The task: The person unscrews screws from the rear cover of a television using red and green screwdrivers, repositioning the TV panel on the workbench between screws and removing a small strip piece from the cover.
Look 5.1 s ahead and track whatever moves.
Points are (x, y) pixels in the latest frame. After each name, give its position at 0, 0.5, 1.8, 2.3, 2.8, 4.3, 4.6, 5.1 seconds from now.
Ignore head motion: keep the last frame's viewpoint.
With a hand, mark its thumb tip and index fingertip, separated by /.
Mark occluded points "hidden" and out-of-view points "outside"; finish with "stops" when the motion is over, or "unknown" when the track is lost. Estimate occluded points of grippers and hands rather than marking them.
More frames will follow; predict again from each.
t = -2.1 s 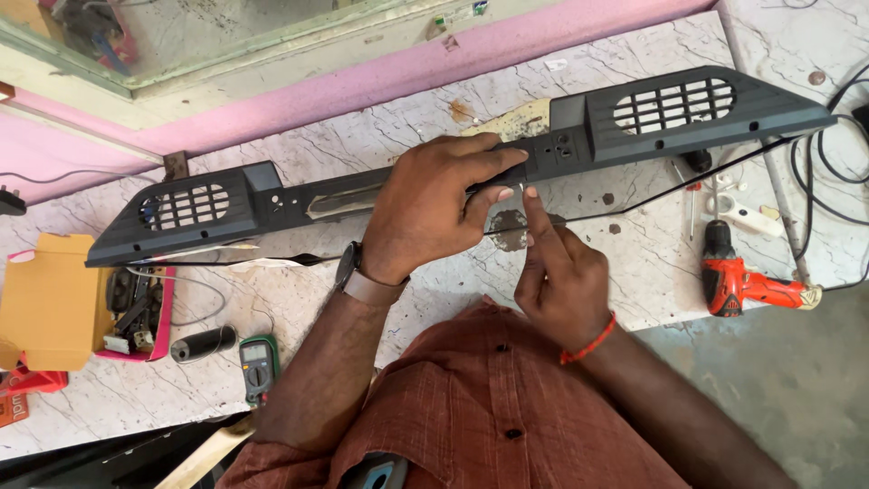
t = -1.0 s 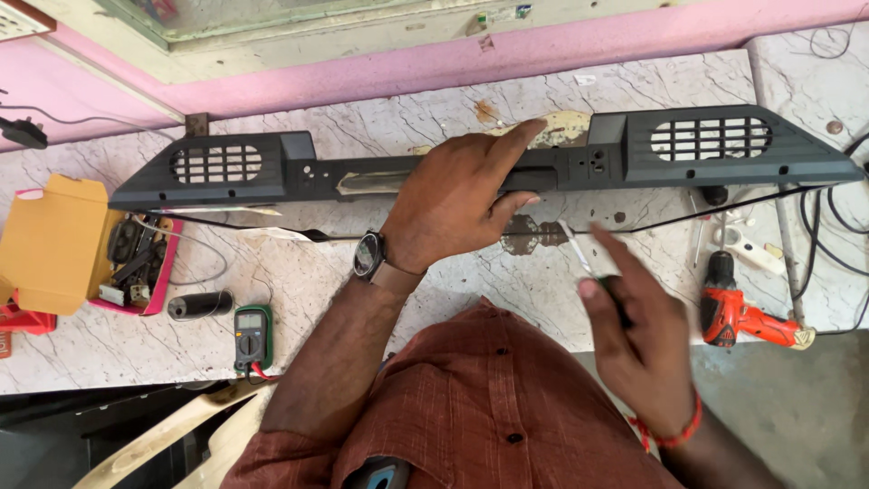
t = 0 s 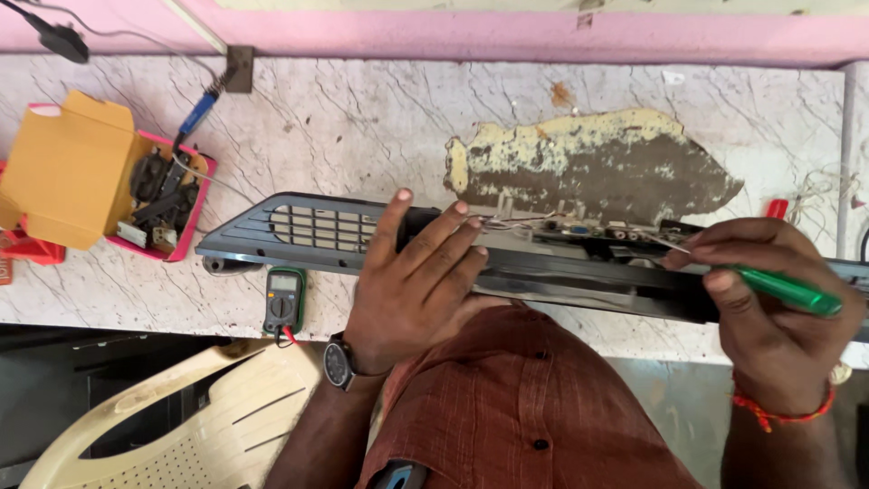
black flat-screen television: (557, 265) (517, 263) (520, 258) (540, 269) (536, 271) (474, 291) stops
green-handled screwdriver: (760, 280) (660, 315) hidden hidden hidden (582, 316) (562, 283) (571, 334)
black plastic cover strip: (543, 283) (530, 295) (542, 286) (560, 295) (564, 296) (530, 344) (533, 344) (520, 335)
left hand: (500, 305)/(475, 258) (496, 314)/(487, 261) (480, 284)/(489, 237) (493, 308)/(483, 260) (487, 310)/(476, 271) (480, 345)/(465, 297) (473, 342)/(464, 313) (472, 318)/(468, 308)
right hand: (709, 276)/(706, 259) (603, 317)/(595, 291) outside unknown

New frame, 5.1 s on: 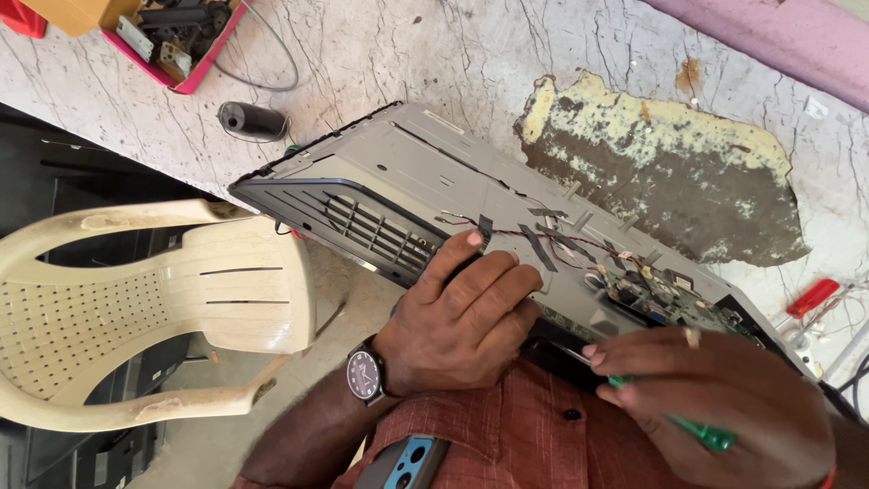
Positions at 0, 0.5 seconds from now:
green-handled screwdriver: (659, 403) (647, 314)
black plastic cover strip: (577, 360) (599, 373)
right hand: (612, 397)/(635, 379) (643, 320)/(663, 300)

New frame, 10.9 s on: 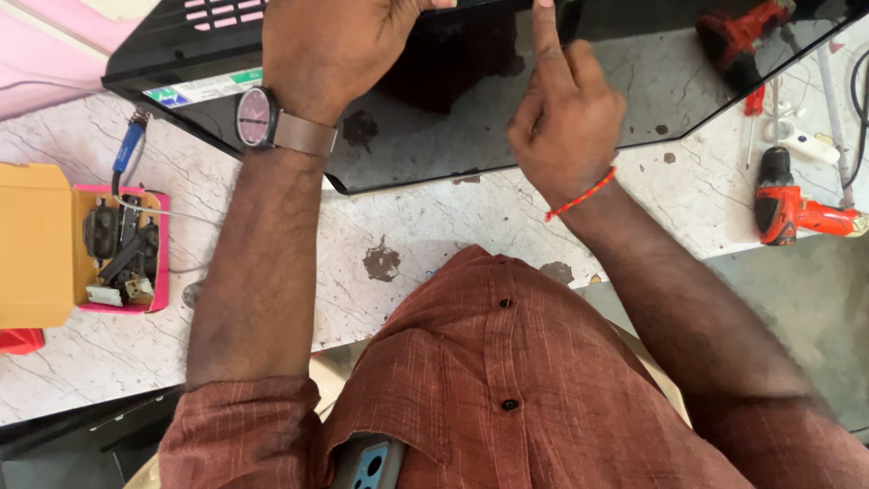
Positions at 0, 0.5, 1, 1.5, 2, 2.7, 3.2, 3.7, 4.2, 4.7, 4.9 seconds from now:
black flat-screen television: hidden (458, 64) (479, 58) (487, 62) (487, 62) (478, 63) (488, 62) (513, 62) (513, 70) (520, 67) (537, 70)
green-handled screwdriver: hidden (560, 99) (656, 88) (687, 82) (680, 85) (671, 88) (679, 100) (688, 112) (697, 123) (743, 102) (740, 106)
black plastic cover strip: hidden (486, 4) (511, 2) (513, 7) (515, 6) (502, 9) (506, 16) (534, 7) (554, 9) (562, 7) (566, 6)
right hand: (548, 93)/(547, 10) (554, 76)/(547, 17) (648, 68)/(630, 21) (675, 61)/(642, 21) (622, 95)/(624, 7) (649, 69)/(612, 27) (603, 111)/(596, 24) (595, 107)/(596, 26) (686, 97)/(678, 33) (727, 77)/(702, 20) (728, 76)/(701, 22)

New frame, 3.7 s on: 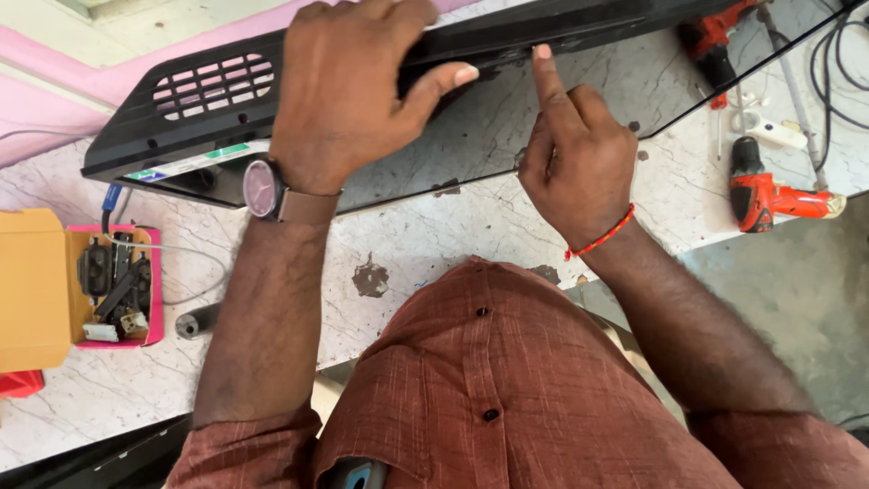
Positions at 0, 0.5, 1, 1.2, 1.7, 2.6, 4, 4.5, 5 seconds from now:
black flat-screen television: (468, 88) (471, 94) (476, 92) (493, 93) (497, 95) (512, 85) (508, 147) (524, 139) (540, 131)
green-handled screwdriver: (632, 123) (640, 133) (676, 113) (673, 117) (676, 103) (682, 81) (712, 150) (713, 143) (714, 135)
black plastic cover strip: (482, 38) (501, 37) (506, 36) (509, 35) (516, 31) (503, 4) outside (64, 379) (23, 322)
left hand: (470, 81)/(417, 35) (478, 61)/(434, 19) (492, 62)/(446, 11) (526, 58)/(465, 16) (520, 48)/(461, 28) (490, 15)/(456, 40) (305, 36)/outside (48, 360)/(42, 367) outside
right hand: (553, 121)/(542, 50) (631, 109)/(614, 54) (662, 91)/(631, 43) (662, 90)/(631, 45) (604, 115)/(614, 29) (651, 66)/(663, 40) (670, 134)/(681, 114) unknown

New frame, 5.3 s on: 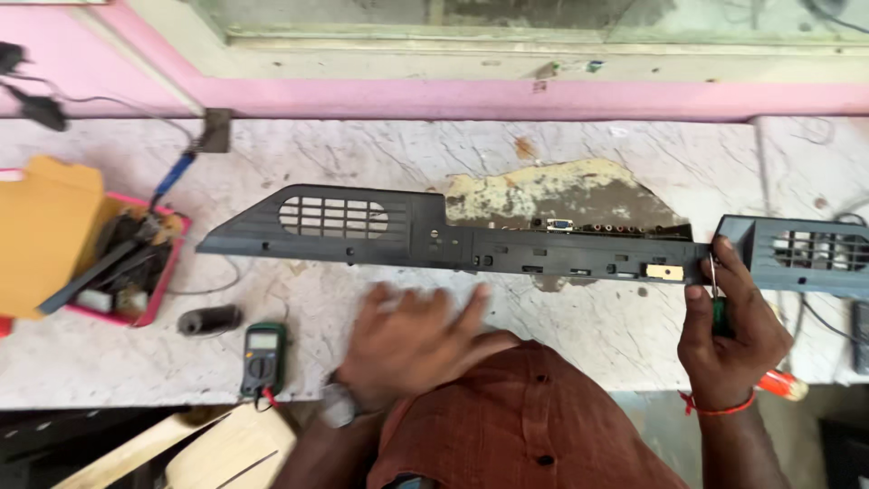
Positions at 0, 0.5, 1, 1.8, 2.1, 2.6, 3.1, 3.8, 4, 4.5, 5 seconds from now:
black flat-screen television: (563, 254) (552, 248) (568, 249) (524, 251) (538, 256) (588, 248) (590, 260) (551, 252) stops
green-handled screwdriver: (717, 306) (685, 297) (664, 290) (759, 327) (762, 329) (769, 334) (777, 340) hidden hidden hidden hidden
red-handled screwdriver: (729, 260) (729, 260) (729, 260) (729, 260) (729, 260) hidden hidden (751, 224) (753, 209) stops
left hand: (512, 342)/(482, 283) (540, 320)/(499, 272) (544, 298)/(495, 248) (496, 272)/(502, 245) (519, 274)/(513, 249) (567, 271)/(560, 217) (579, 284)/(547, 217) (521, 270)/(440, 205) stops
right hand: (694, 278)/(710, 264) (666, 275)/(680, 262) (655, 276)/(669, 256) (762, 314)/(768, 312) (739, 317)/(746, 303) (716, 243)/(726, 238) (809, 233)/(833, 223) (710, 244)/outside (705, 235)/outside (700, 240)/outside (701, 242)/outside

